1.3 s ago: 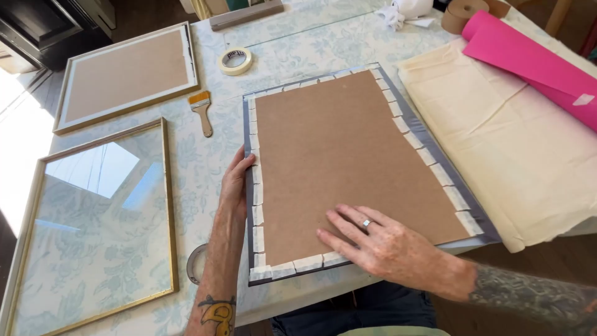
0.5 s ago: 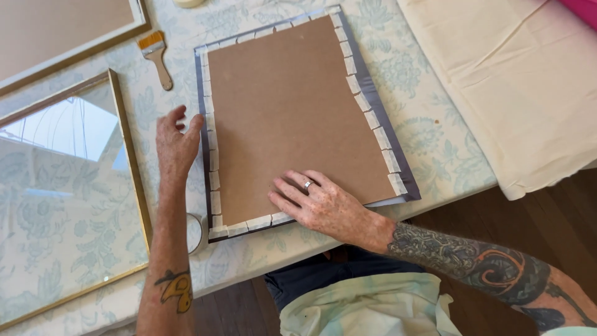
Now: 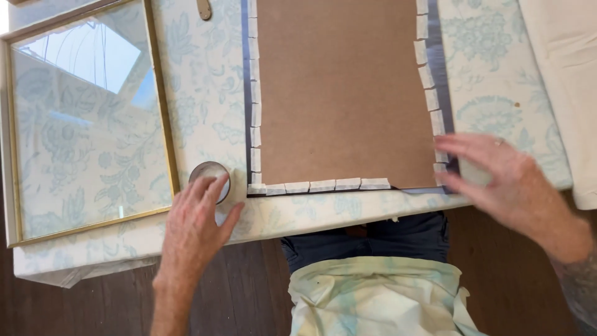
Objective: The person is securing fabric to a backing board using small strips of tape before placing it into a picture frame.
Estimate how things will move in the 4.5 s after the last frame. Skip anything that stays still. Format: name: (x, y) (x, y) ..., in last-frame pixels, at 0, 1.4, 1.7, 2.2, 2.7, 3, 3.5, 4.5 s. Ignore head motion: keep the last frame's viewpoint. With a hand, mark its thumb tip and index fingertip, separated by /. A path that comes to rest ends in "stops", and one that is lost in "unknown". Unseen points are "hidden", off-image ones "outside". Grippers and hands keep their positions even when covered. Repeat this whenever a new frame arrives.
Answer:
thin masking tape roll: (210, 182) (287, 223) (294, 226) (269, 268) (213, 212) stops
small strip of masking tape: hidden (337, 219) (343, 219) (362, 227) (380, 236) (390, 241) (404, 211) (403, 193)
left hand: (242, 207)/(226, 172) (315, 234)/(322, 223) (326, 229)/(326, 229) (295, 259)/(292, 264) (244, 209)/(233, 189) (368, 247)/(361, 216) (398, 212)/(398, 211) (390, 187)/(391, 188)
right hand: (443, 185)/(439, 148) (343, 228)/(340, 200) (334, 228)/(335, 219) (302, 266)/(298, 253) (365, 273)/(364, 256) (391, 246)/(398, 241) (412, 215)/(413, 207) (408, 194)/(413, 196)

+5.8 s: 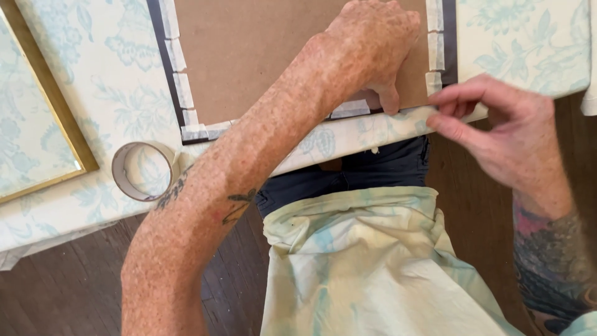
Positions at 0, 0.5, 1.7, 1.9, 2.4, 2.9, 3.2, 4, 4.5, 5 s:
small strip of masking tape: (422, 116) (396, 125) (389, 118) (391, 115) (390, 110) (391, 108) (390, 107) (394, 102) stops
left hand: (390, 118)/(396, 43) (385, 108)/(382, 75) (390, 118)/(369, 135) (391, 116)/(369, 133) (392, 113)/(369, 126) (392, 112)/(372, 119) (394, 108)/(370, 116) (392, 100)/(376, 95) (380, 105)/(380, 83) (412, 142)/(395, 112)
right hand: (434, 122)/(436, 101) (405, 129)/(407, 127) (405, 124)/(401, 116) (410, 120)/(404, 111) (407, 115)/(402, 108) (408, 109)/(403, 104) (408, 104)/(404, 101) (395, 101)/(402, 87) (403, 111)/(409, 80) (403, 106)/(408, 79)

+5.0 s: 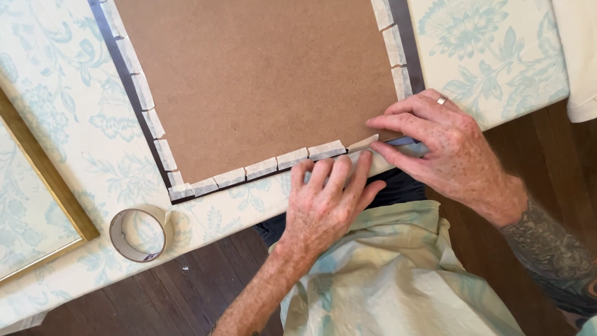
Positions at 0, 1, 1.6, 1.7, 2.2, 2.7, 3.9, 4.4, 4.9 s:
small strip of masking tape: (363, 143) (361, 143) (362, 144) (363, 147) (358, 152) (360, 157) (360, 154) (360, 150) (356, 147)
left hand: (385, 179)/(363, 153) (368, 178)/(357, 153) (373, 188)/(352, 159) (371, 185)/(347, 161) (334, 164)/(340, 143) (350, 154)/(340, 169) (340, 151)/(342, 156) (349, 146)/(339, 143) (342, 140)/(342, 144)
right hand: (372, 145)/(371, 120) (378, 155)/(367, 147) (378, 158)/(369, 150) (381, 158)/(375, 152) (371, 166)/(370, 148) (364, 154)/(365, 145) (362, 153)/(372, 148) (364, 156)/(371, 142) (363, 155)/(374, 143)

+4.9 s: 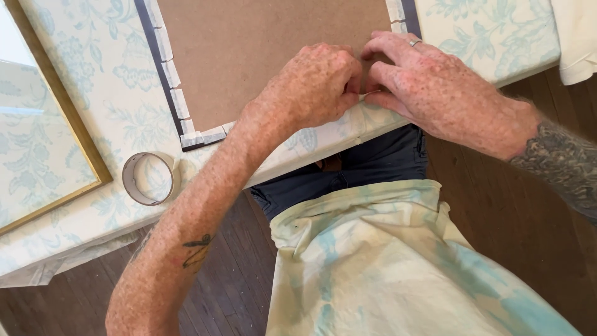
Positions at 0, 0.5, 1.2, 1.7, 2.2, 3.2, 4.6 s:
left hand: (348, 92)/(348, 98) (358, 92)/(346, 85) (351, 90)/(342, 89) (344, 104)/(347, 81) (348, 96)/(339, 96) (357, 95)/(353, 82) (358, 107)/(333, 97)
right hand: (368, 99)/(379, 88) (364, 97)/(377, 84) (370, 94)/(391, 82) (371, 97)/(386, 80) (367, 96)/(391, 72) (372, 93)/(393, 79) (375, 96)/(386, 61)

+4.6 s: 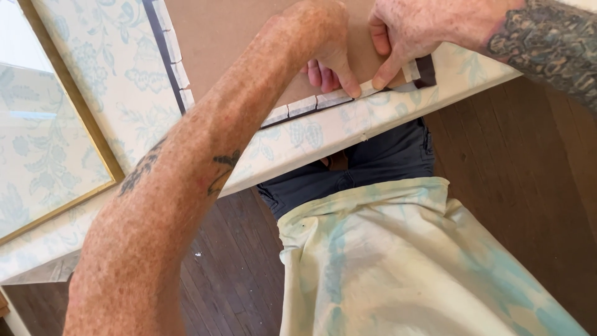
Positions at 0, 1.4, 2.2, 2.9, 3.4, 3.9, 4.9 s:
thin masking tape roll: (156, 171) (156, 171) (156, 171) (173, 193) (244, 176) (234, 174) (232, 178)
left hand: (358, 101)/(333, 93) (344, 103)/(341, 66) (362, 124)/(344, 79) (215, 203)/(194, 190) (282, 201)/(276, 182) (274, 184)/(261, 164) (262, 172)/(265, 169)
right hand: (376, 91)/(387, 55) (393, 102)/(392, 77) (434, 71)/(428, 44) (267, 207)/(261, 199) (281, 187)/(272, 163) (292, 167)/(296, 167) (273, 172)/(269, 162)

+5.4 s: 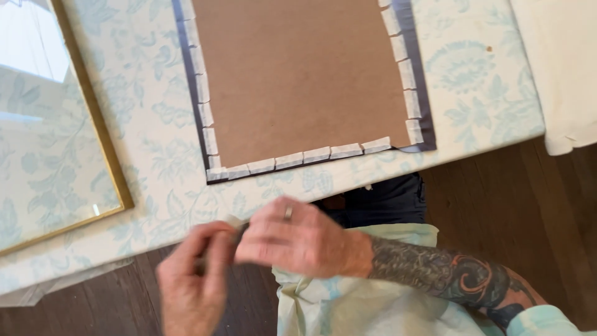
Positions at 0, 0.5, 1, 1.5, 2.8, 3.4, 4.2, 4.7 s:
thin masking tape roll: (216, 250) (170, 201) stops
small strip of masking tape: (332, 200) (370, 188) (407, 175) (406, 163) (405, 149) (404, 148) (410, 144) (410, 138)
left hand: (225, 236)/(234, 234) (194, 187)/(183, 173) (401, 174)/(406, 171) (399, 160)/(397, 167) (401, 150)/(398, 137) (402, 149)/(398, 136) (401, 142)/(399, 133) (407, 134)/(394, 130)
right hand: (247, 254)/(235, 248) (367, 233)/(370, 222) (409, 177)/(407, 178) (413, 165)/(409, 170) (419, 152)/(414, 154) (418, 150)/(415, 152) (411, 147)/(417, 135) (408, 137)/(410, 122)

